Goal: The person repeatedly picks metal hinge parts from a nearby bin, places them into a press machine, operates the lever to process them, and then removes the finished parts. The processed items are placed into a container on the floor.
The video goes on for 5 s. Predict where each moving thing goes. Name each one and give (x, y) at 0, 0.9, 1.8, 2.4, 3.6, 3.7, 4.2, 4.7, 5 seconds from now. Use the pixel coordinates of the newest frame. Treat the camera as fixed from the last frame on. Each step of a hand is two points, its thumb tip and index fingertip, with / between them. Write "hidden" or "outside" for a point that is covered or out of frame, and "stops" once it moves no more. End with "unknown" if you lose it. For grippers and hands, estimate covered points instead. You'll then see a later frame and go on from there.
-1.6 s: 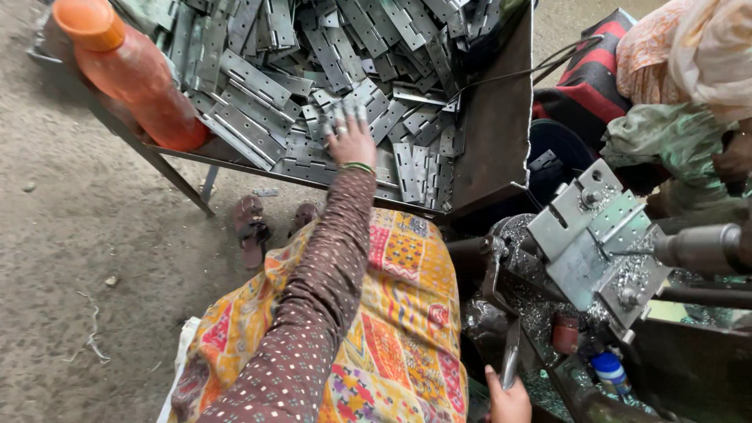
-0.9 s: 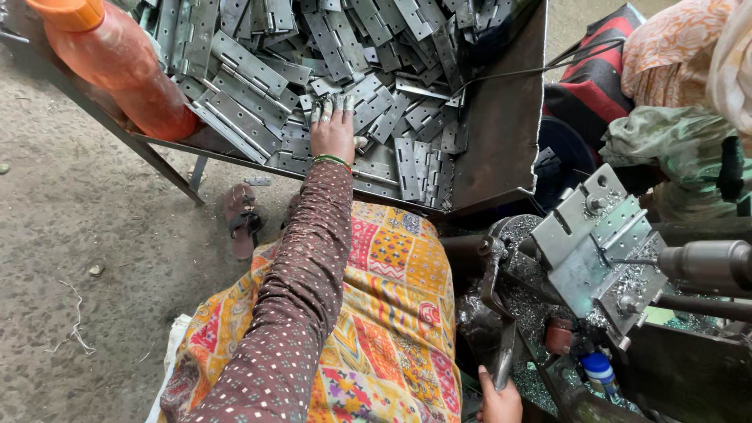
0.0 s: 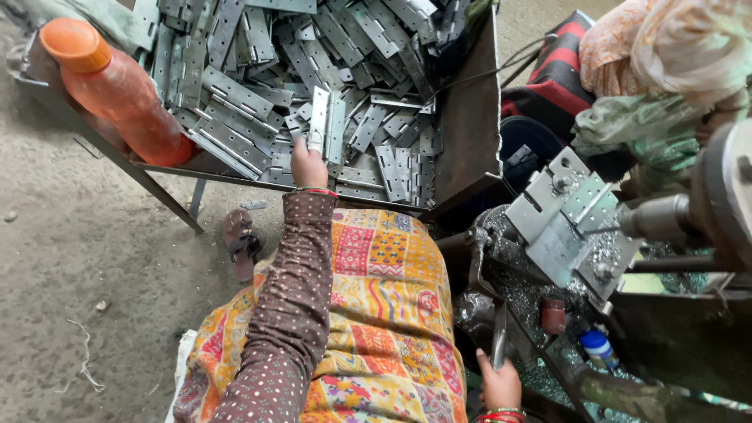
metal press lever handle: (499, 334) (500, 339) (480, 343) (491, 338) (490, 336) (485, 343) (495, 333) (476, 341) (483, 337)
open steel hinge: (327, 125) (565, 281) (564, 258) (573, 235) (570, 228) (573, 228) (581, 224) (580, 225) (592, 210)
left hand: (311, 143)/(308, 135) (545, 312)/(545, 270) (534, 274)/(531, 265) (546, 254)/(541, 250) (543, 253)/(535, 247) (548, 249)/(541, 242) (550, 247)/(546, 240) (549, 247)/(548, 240) (566, 229)/(558, 226)

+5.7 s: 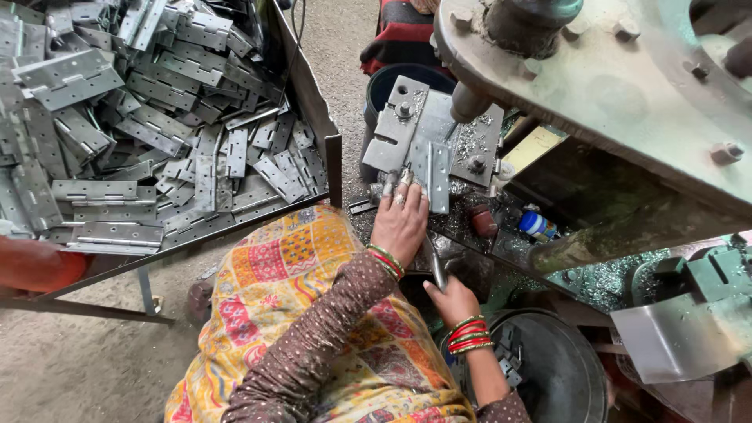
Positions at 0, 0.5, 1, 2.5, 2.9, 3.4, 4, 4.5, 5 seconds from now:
open steel hinge: (428, 176) (431, 170) (416, 159) (428, 159) (429, 141) (438, 130) (439, 119) (432, 113) (441, 107)
left hand: (420, 207)/(421, 190) (418, 159)/(412, 140) (418, 164)/(413, 142) (417, 183)/(413, 175) (421, 162)/(415, 157) (427, 167)/(422, 161) (428, 156)/(423, 153) (424, 160)/(424, 153) (214, 181)/(182, 168)
right hand: (425, 281)/(443, 289) (432, 282)/(448, 289) (428, 281)/(446, 290) (415, 289)/(427, 291) (420, 285)/(434, 291) (432, 290)/(450, 301) (429, 288)/(446, 298) (420, 288)/(431, 284) (435, 280)/(451, 296)

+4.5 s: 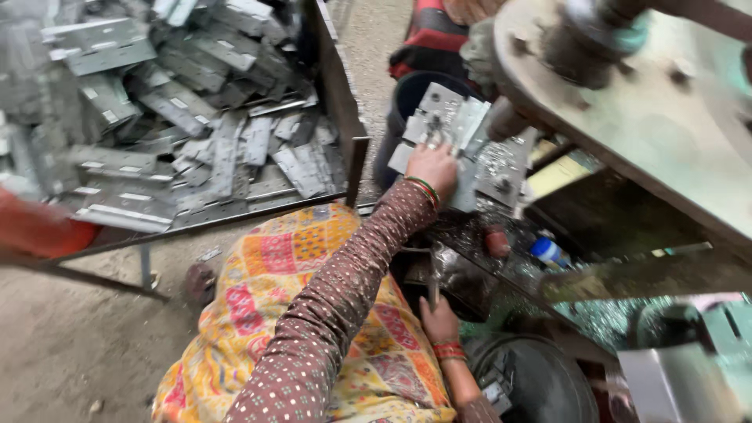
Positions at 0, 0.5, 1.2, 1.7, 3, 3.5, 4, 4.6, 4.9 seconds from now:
metal press lever handle: (432, 282) (456, 270) (453, 272) (445, 278) (443, 275) (448, 275) (436, 284) (435, 283) (447, 276)
open steel hinge: (227, 156) (227, 156) (244, 139) (445, 192) (458, 171) (460, 168) (460, 159) (469, 143) (476, 131)
left hand: (452, 172)/(452, 165) (240, 162)/(210, 144) (229, 151)/(216, 142) (429, 190)/(416, 176) (443, 199)/(442, 191) (447, 191)/(443, 185) (448, 185)/(443, 182) (453, 177)/(451, 169) (463, 157)/(459, 155)
right hand: (425, 297)/(435, 295) (443, 292)/(457, 311) (440, 291)/(454, 309) (434, 298)/(447, 312) (431, 292)/(445, 301) (438, 299)/(451, 311) (427, 298)/(438, 303) (426, 297)/(436, 299) (437, 296)/(452, 306)

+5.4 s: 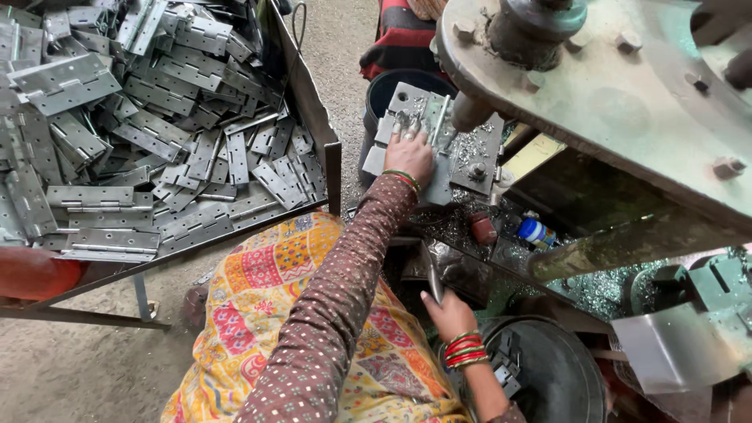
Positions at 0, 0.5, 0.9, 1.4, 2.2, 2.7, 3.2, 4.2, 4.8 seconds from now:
metal press lever handle: (432, 275) (433, 271) (435, 271) (433, 271) (447, 263) (442, 265) (445, 271) (439, 268) (427, 279)
open steel hinge: (437, 126) (435, 191) (432, 208) hidden hidden hidden hidden hidden hidden
open steel hinge: (278, 181) (278, 181) (278, 181) (278, 181) (278, 181) (278, 181) (280, 173) (272, 166) (400, 197)
left hand: (427, 150)/(422, 154) (434, 219)/(430, 214) (431, 226)/(436, 214) (405, 229)/(405, 224) (314, 217)/(309, 190) (243, 200)/(225, 189) (293, 187)/(284, 170) (261, 175)/(247, 165) (393, 192)/(384, 177)
right hand: (424, 295)/(439, 302) (428, 290)/(442, 297) (426, 289)/(443, 297) (422, 296)/(444, 294) (441, 284)/(439, 277) (432, 288)/(440, 291) (436, 293)/(440, 295) (429, 290)/(433, 291) (417, 300)/(425, 304)

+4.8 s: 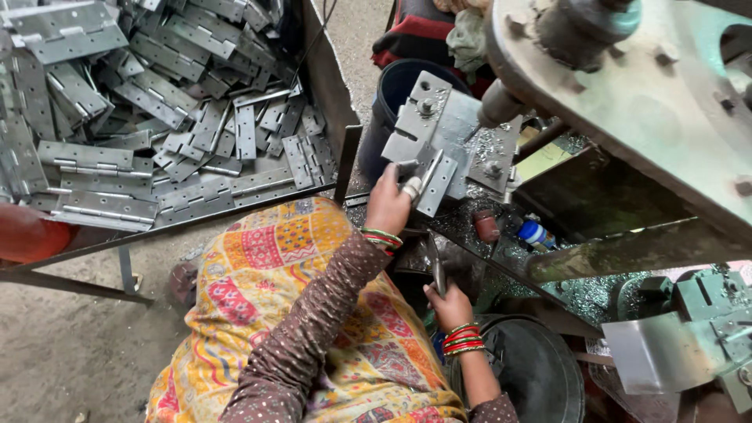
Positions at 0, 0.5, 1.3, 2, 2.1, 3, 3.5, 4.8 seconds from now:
open steel hinge: (428, 180) (447, 167) (451, 147) (456, 136) (458, 135) (462, 120) (463, 198) (441, 159)
left hand: (420, 175)/(410, 160) (438, 192)/(435, 180) (453, 165)/(439, 157) (446, 163)/(443, 157) (443, 167)/(441, 162) (448, 151)/(443, 155) (453, 204)/(451, 194) (440, 181)/(432, 172)
right hand: (425, 286)/(432, 291) (431, 287)/(446, 284) (427, 284)/(438, 285) (421, 285)/(431, 290) (417, 285)/(427, 288) (435, 283)/(449, 288) (438, 280)/(453, 282) (419, 284)/(431, 286)

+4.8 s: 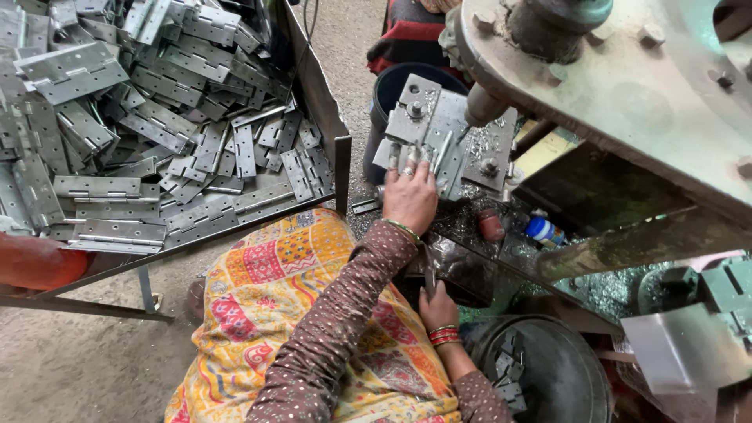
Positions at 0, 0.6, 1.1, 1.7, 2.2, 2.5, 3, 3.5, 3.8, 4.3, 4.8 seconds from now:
metal press lever handle: (429, 271) (435, 274) (444, 279) (448, 277) (445, 278) (459, 268) (463, 265) (458, 267) (458, 266) (455, 265) (415, 257)
open steel hinge: (437, 162) (448, 148) (452, 138) (459, 125) (467, 117) stops
folded steel hinge: (244, 152) (244, 152) (244, 152) (244, 152) (244, 152) (244, 152) (264, 149) (272, 154) (271, 151) (281, 148) (373, 215)
left hand: (435, 184)/(427, 175) (439, 171)/(434, 161) (444, 172)/(439, 168) (442, 163)/(439, 155) (421, 168)/(423, 153) (291, 166)/(272, 149) (278, 174)/(256, 160) (278, 178)/(269, 162) (283, 174)/(266, 165) (276, 175)/(251, 167) (366, 230)/(340, 195)
right hand: (425, 288)/(437, 290) (430, 288)/(442, 291) (435, 295)/(452, 296) (440, 294)/(458, 297) (432, 293)/(445, 288) (448, 289)/(462, 294) (450, 285)/(462, 291) (448, 288)/(459, 294) (447, 287)/(458, 294) (443, 284)/(458, 286) (428, 282)/(433, 256)

